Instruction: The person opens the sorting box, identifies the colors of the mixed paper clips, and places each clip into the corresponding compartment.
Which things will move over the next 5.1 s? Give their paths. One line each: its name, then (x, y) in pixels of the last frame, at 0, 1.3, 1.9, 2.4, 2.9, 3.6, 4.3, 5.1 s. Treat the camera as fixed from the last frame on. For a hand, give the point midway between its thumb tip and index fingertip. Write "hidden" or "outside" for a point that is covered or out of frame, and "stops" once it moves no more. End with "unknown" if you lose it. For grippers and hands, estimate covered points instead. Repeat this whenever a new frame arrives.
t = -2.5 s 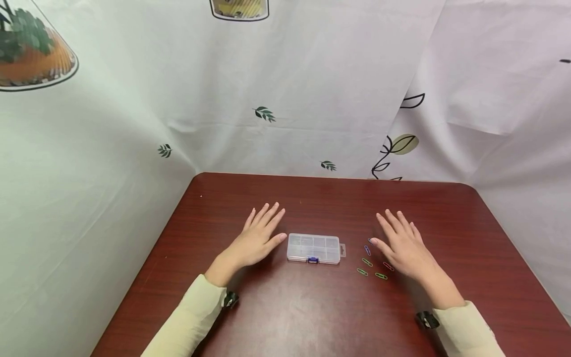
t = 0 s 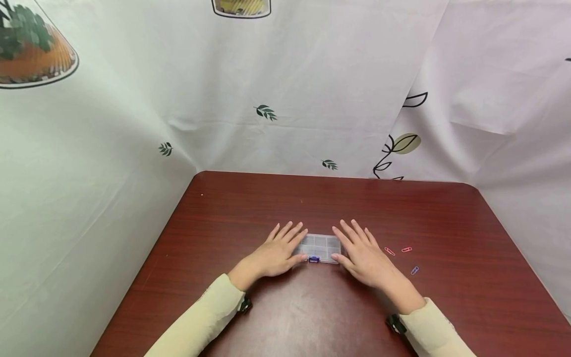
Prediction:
right hand: (331, 244) (313, 256) (311, 253) (313, 248) (313, 246) (317, 245) (318, 257) (325, 250)

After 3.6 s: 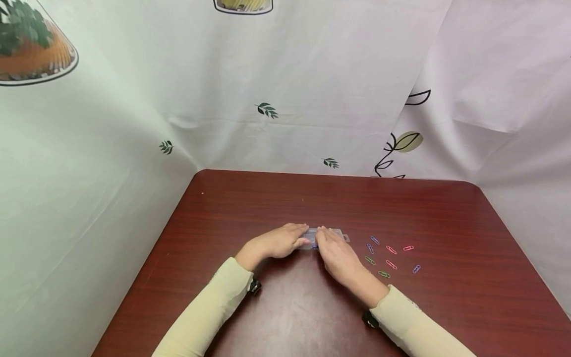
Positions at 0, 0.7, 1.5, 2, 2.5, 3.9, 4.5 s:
left hand: (305, 235) (305, 237) (305, 241) (305, 237) (302, 230) (298, 224) (298, 239)
right hand: (319, 244) (320, 256) (327, 249) (327, 241) (327, 232) (335, 216) (338, 219)

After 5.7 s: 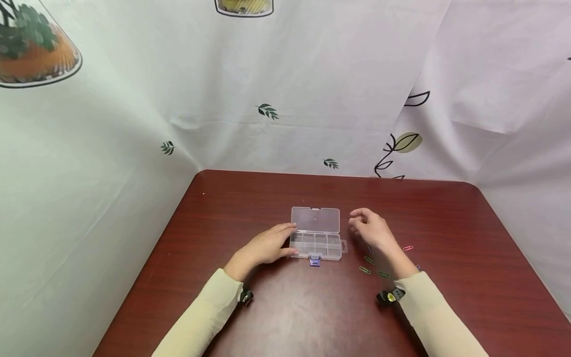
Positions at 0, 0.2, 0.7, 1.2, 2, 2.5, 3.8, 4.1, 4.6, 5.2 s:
red paper clip: (409, 248) (409, 248) (409, 248) (409, 248) (409, 248) (409, 248) (408, 249) (409, 252) (403, 246) (393, 246)
right hand: (349, 219) (355, 219) (374, 220) (389, 228) (405, 237) (406, 245) (411, 256) (412, 257) (406, 251) (394, 250)

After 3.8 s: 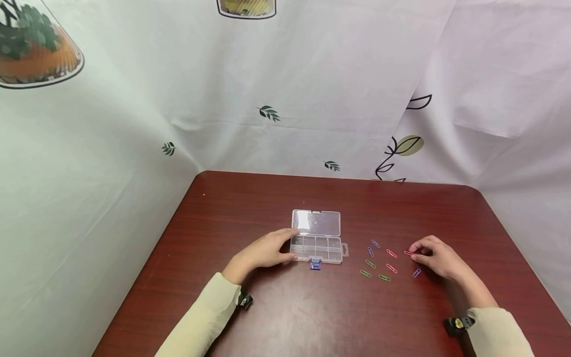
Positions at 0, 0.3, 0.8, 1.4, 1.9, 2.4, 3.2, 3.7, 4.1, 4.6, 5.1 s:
red paper clip: (409, 253) (410, 255) (404, 249) (394, 249) (380, 249) (367, 249) (357, 248) (350, 248) (343, 248) (338, 248) (334, 254)
right hand: (412, 259) (413, 261) (407, 254) (395, 253) (383, 253) (370, 254) (358, 253) (349, 252) (342, 252) stops

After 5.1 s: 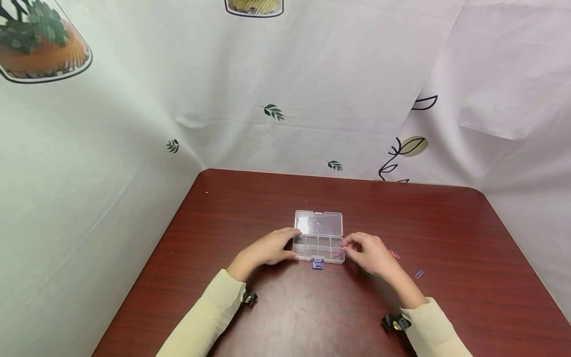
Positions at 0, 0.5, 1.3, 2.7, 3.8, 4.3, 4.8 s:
right hand: (342, 252) (352, 248) (375, 245) (402, 255) (395, 259) stops

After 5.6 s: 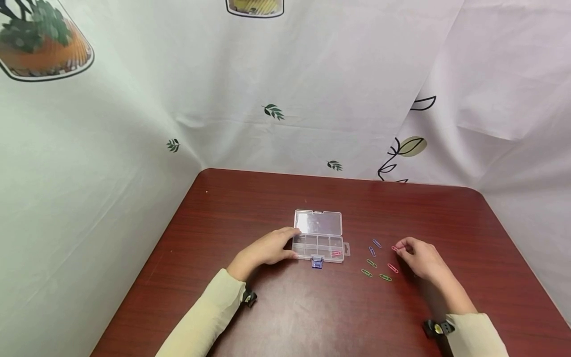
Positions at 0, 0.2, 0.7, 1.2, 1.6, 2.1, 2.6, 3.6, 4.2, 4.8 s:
red paper clip: (395, 249) (394, 248) (392, 248) (384, 249) (378, 250) (367, 248) (356, 248) (346, 247) (341, 248) (336, 253)
right hand: (398, 254) (397, 253) (394, 253) (387, 254) (381, 253) (369, 252) (358, 251) (344, 251) (342, 251) (351, 248)

